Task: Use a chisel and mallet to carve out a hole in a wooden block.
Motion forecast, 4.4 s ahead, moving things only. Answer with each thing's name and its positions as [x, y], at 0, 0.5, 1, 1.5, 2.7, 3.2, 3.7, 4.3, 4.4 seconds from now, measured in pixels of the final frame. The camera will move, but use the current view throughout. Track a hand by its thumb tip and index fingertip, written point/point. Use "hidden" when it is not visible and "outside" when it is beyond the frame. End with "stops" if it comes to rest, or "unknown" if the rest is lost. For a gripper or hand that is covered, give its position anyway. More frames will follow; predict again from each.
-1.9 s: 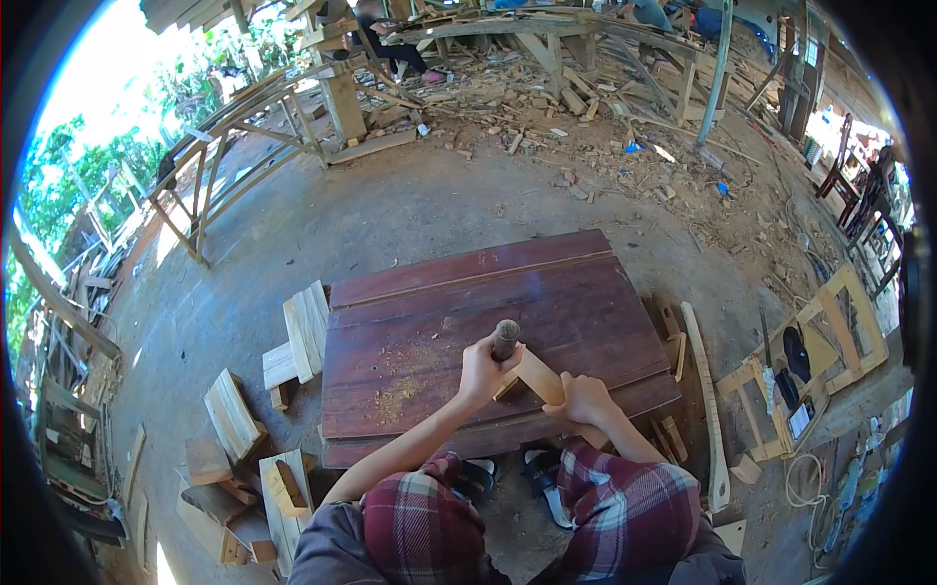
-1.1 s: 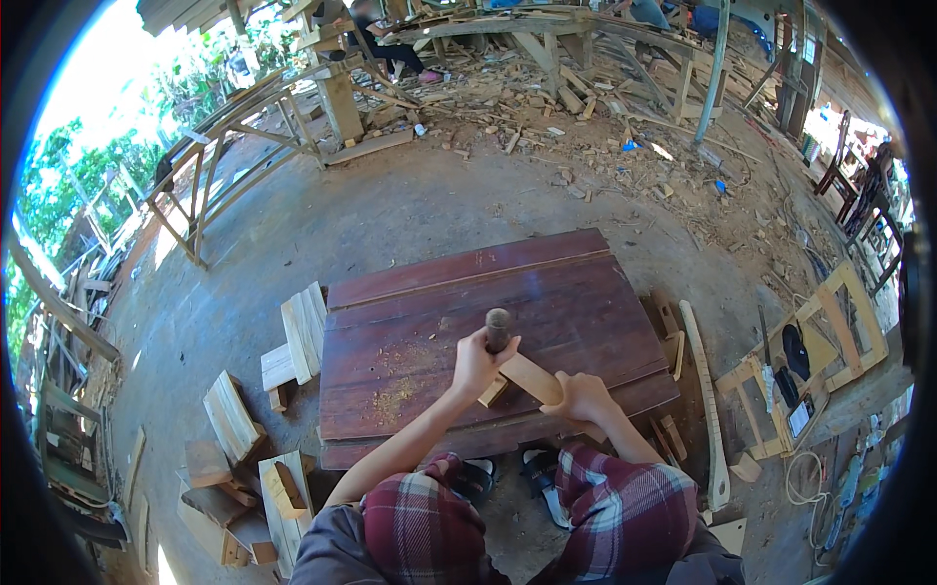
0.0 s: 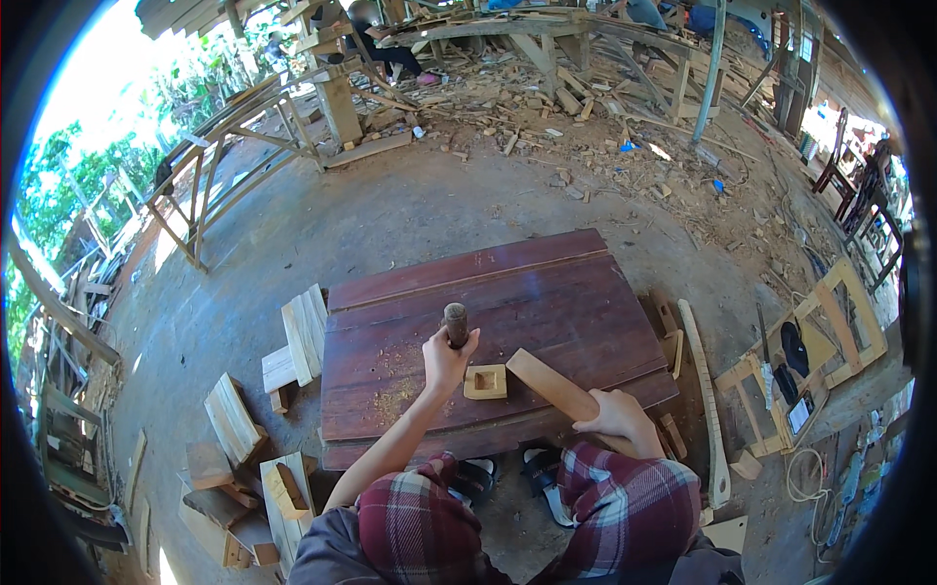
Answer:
chisel with dark handle: [457, 328] [524, 351] [572, 378] [559, 359] [566, 356] [557, 359] [552, 348] [545, 343] [548, 341]
long wooden stick mallet: [562, 393] [565, 398] [562, 395] [565, 394] [619, 371] [638, 365] stops
left hand: [476, 331]/[463, 339] [527, 361]/[521, 337] [567, 382]/[575, 367] [561, 369]/[563, 350] [567, 362]/[571, 352] [556, 366]/[560, 355] [551, 355]/[554, 343] [548, 347]/[550, 335] [550, 346]/[553, 333]
right hand: [575, 432]/[593, 405] [575, 433]/[591, 402] [574, 429]/[585, 400] [577, 428]/[589, 398] [620, 414]/[625, 404] [623, 408]/[626, 398] [625, 404]/[627, 393] [628, 407]/[635, 389] [630, 406]/[639, 387]

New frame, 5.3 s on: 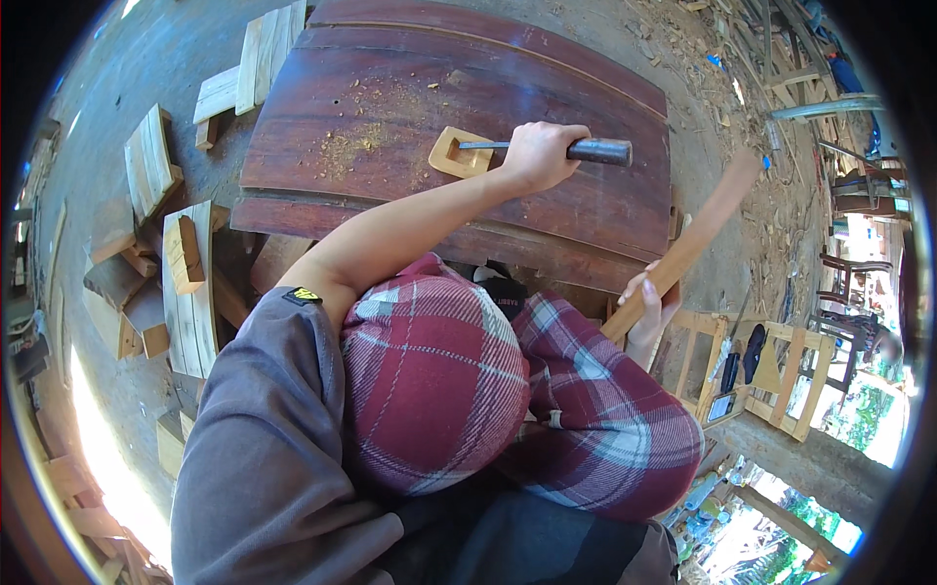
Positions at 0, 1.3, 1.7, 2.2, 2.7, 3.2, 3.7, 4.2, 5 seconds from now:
chisel with dark handle: [574, 149] [563, 164] [548, 160] [546, 149] [584, 179] [584, 175] [583, 174] [584, 179] [586, 151]
long wooden stick mallet: [691, 246] [626, 225] [602, 218] [623, 219] [653, 227] [657, 229] [681, 242] [652, 226] [667, 235]
left hand: [577, 154]/[585, 145] [562, 166]/[570, 158] [552, 165]/[559, 158] [548, 157]/[556, 151] [586, 186]/[596, 175] [590, 185]/[598, 169] [590, 184]/[598, 169] [586, 184]/[594, 176] [595, 159]/[603, 145]
right hand: [640, 282]/[646, 262] [598, 267]/[610, 254] [588, 268]/[596, 255] [592, 267]/[598, 252] [611, 273]/[622, 259] [614, 278]/[627, 262] [633, 282]/[641, 266] [615, 281]/[627, 264] [614, 285]/[633, 264]

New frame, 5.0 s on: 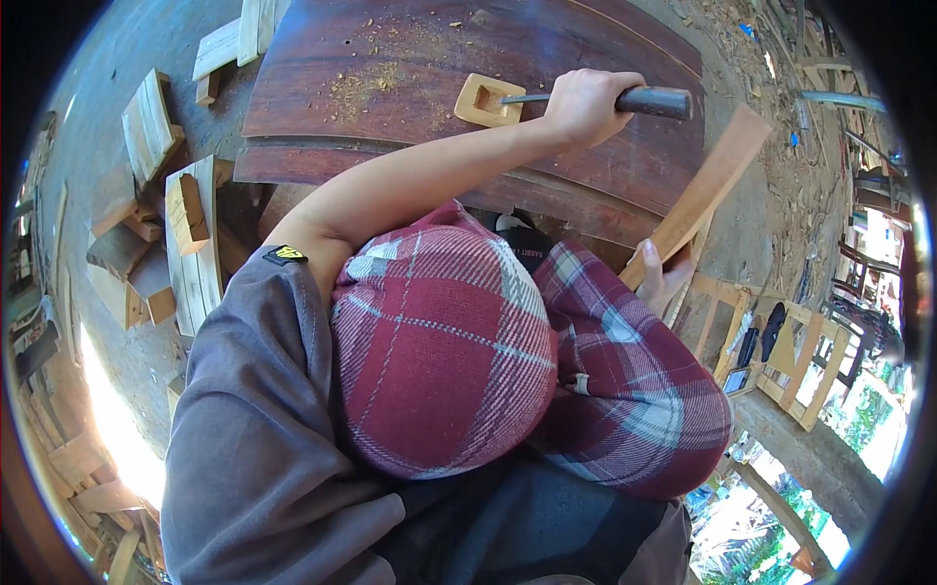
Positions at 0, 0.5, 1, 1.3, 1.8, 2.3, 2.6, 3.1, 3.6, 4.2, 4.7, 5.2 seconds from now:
chisel with dark handle: [624, 99] [621, 104] [618, 108] [622, 111] [614, 116] [612, 114] [604, 115] [605, 106] [599, 100] [593, 98] [586, 97] [590, 105]
long wooden stick mallet: [703, 197] [702, 194] [680, 178] [735, 239] [673, 185] [690, 189] [663, 177] [694, 186] [684, 186] [709, 215] [705, 214] [691, 191]
left hand: [633, 109]/[642, 95] [628, 116]/[635, 103] [627, 118]/[636, 106] [627, 120]/[635, 108] [621, 124]/[627, 116] [616, 123]/[625, 116] [611, 123]/[618, 115] [607, 113]/[614, 104] [601, 104]/[609, 97] [595, 103]/[604, 95] [587, 102]/[594, 93] [594, 109]/[603, 101]
right hand: [646, 244]/[665, 224] [645, 243]/[665, 221] [642, 242]/[665, 219] [670, 256]/[686, 232] [643, 245]/[669, 225] [644, 240]/[671, 221] [638, 241]/[659, 219] [649, 240]/[670, 222] [635, 237]/[659, 221] [656, 230]/[661, 216] [661, 228]/[664, 214] [657, 216]/[661, 204]

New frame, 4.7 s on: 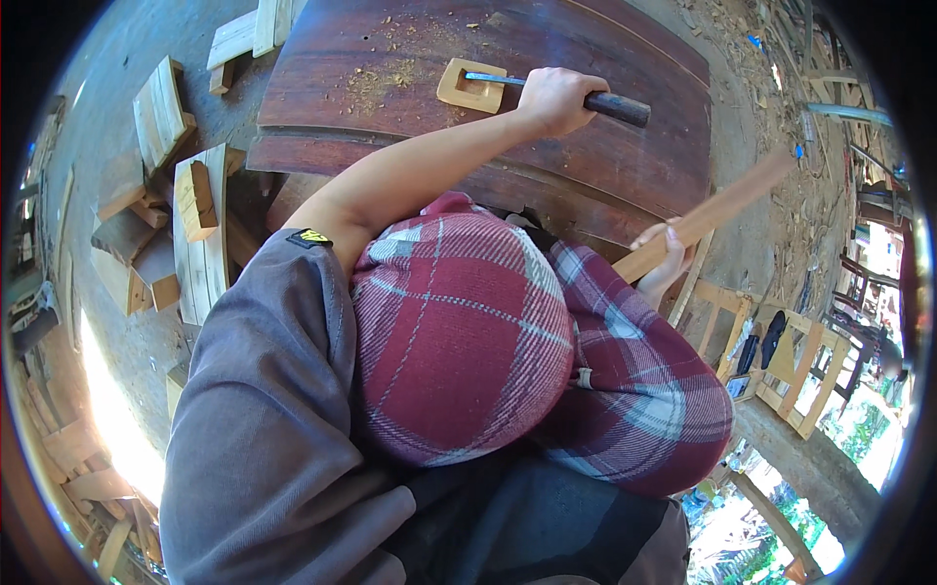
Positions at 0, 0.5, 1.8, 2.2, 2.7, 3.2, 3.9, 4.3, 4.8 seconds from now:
chisel with dark handle: [593, 101] [597, 108] [635, 112] [642, 124] [634, 121] [634, 107] [628, 95] [622, 93] [623, 85]
long wooden stick mallet: [707, 216] [693, 194] [628, 198] [596, 194] [592, 204] [592, 199] [593, 199] [592, 196] [753, 223]
small wooden block with square hole: [471, 85] [471, 85] [529, 117] [526, 131] [514, 105] stops
left hand: [594, 105]/[602, 97] [601, 112]/[610, 104] [654, 122]/[655, 109] [656, 134]/[659, 117] [644, 133]/[651, 118] [645, 122]/[651, 104] [641, 108]/[643, 88] [637, 108]/[638, 87] [636, 102]/[637, 80]
right hand: [664, 229]/[666, 216] [660, 218]/[664, 206] [621, 253]/[636, 229] [590, 239]/[609, 213] [593, 261]/[607, 235] [592, 261]/[606, 234] [593, 262]/[608, 233] [592, 261]/[608, 232] [698, 249]/[710, 220]

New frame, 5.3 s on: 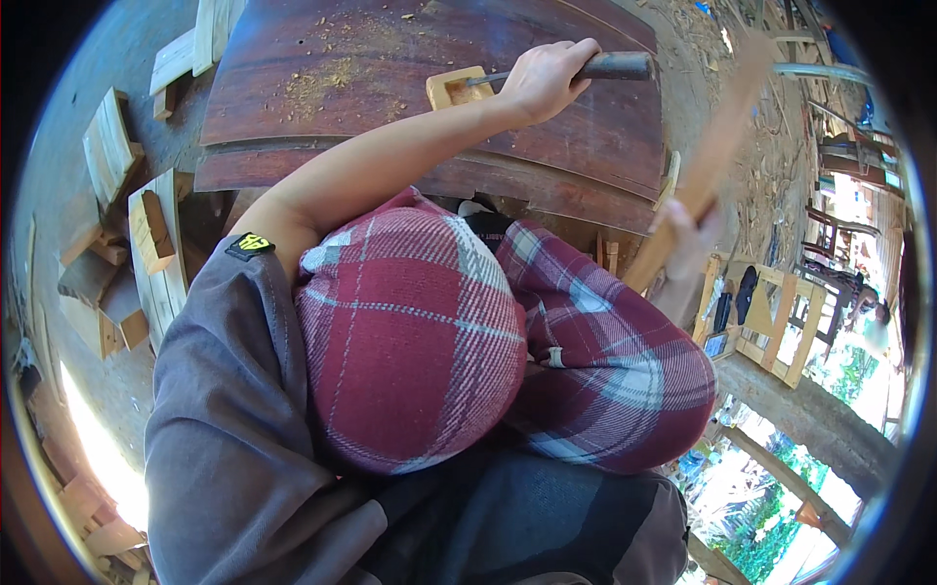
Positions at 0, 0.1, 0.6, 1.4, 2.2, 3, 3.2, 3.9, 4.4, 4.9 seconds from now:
chisel with dark handle: [584, 67] [580, 72] [580, 65] [576, 70] [576, 70] [566, 63] [565, 59] [572, 58] outside outside
long wooden stick mallet: [707, 167] [650, 146] [675, 156] [649, 147] [643, 148] [700, 161] [658, 142] [660, 145] [604, 159] [532, 161]
small wooden block with square hole: [460, 89] [460, 89] [460, 89] [460, 89] [460, 89] [460, 89] [460, 89] [460, 89] [460, 89] [444, 102]
left hand: [586, 78]/[589, 59] [583, 82]/[587, 63] [582, 76]/[586, 56] [574, 83]/[576, 64] [578, 85]/[578, 57] [574, 79]/[569, 54] [569, 77]/[564, 54] [580, 76]/[584, 48] outside outside/[480, 5]
right hand: [670, 202]/[681, 178] [633, 199]/[654, 173] [641, 189]/[656, 176] [614, 195]/[635, 180] [607, 206]/[633, 181] [637, 206]/[660, 180] [622, 199]/[647, 175] [622, 211]/[647, 183] [596, 227]/[612, 191] [541, 224]/[557, 194]

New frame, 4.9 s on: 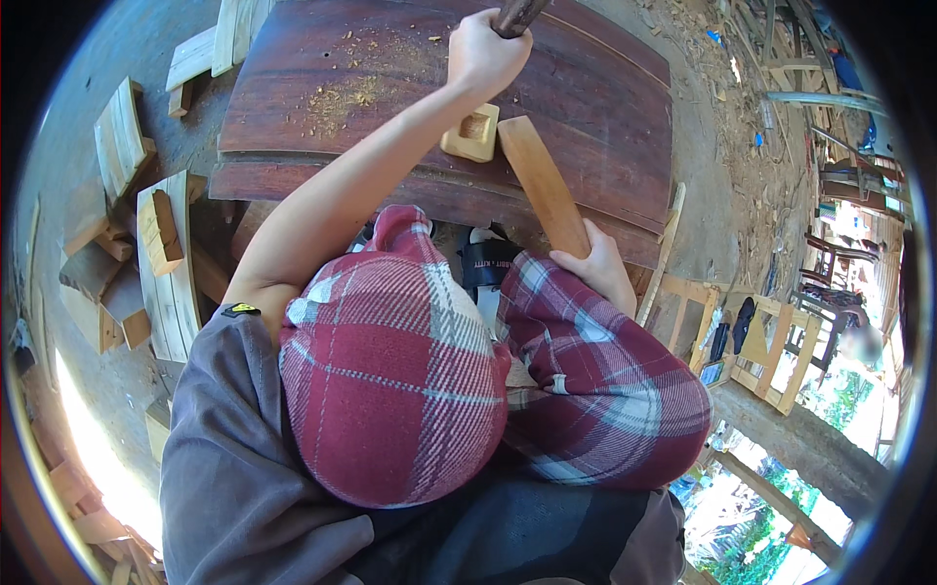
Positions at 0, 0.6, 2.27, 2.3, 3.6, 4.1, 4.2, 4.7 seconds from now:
chisel with dark handle: [509, 22] [579, 117] [579, 88] [580, 87] [576, 36] [505, 36] [504, 35] [493, 42]
long wooden stick mallet: [548, 195] [572, 200] [597, 196] [616, 196] [662, 172] [659, 181] [659, 180] [649, 180]
small wooden block with square hole: [470, 133] [470, 121] [470, 121] [470, 121] [470, 121] [478, 119] [478, 118] [485, 113]
left hand: [524, 28]/[512, 36] [591, 123]/[592, 105] [591, 94]/[590, 78] [591, 93]/[589, 76] [588, 63]/[597, 58] [549, 38]/[551, 19] [544, 41]/[547, 23] [530, 55]/[517, 47]
right hand: [553, 257]/[570, 227] [566, 255]/[582, 228] [587, 254]/[599, 225] [602, 250]/[614, 224] [637, 222]/[654, 194] [630, 232]/[651, 201] [629, 231]/[650, 200] [620, 236]/[641, 205]

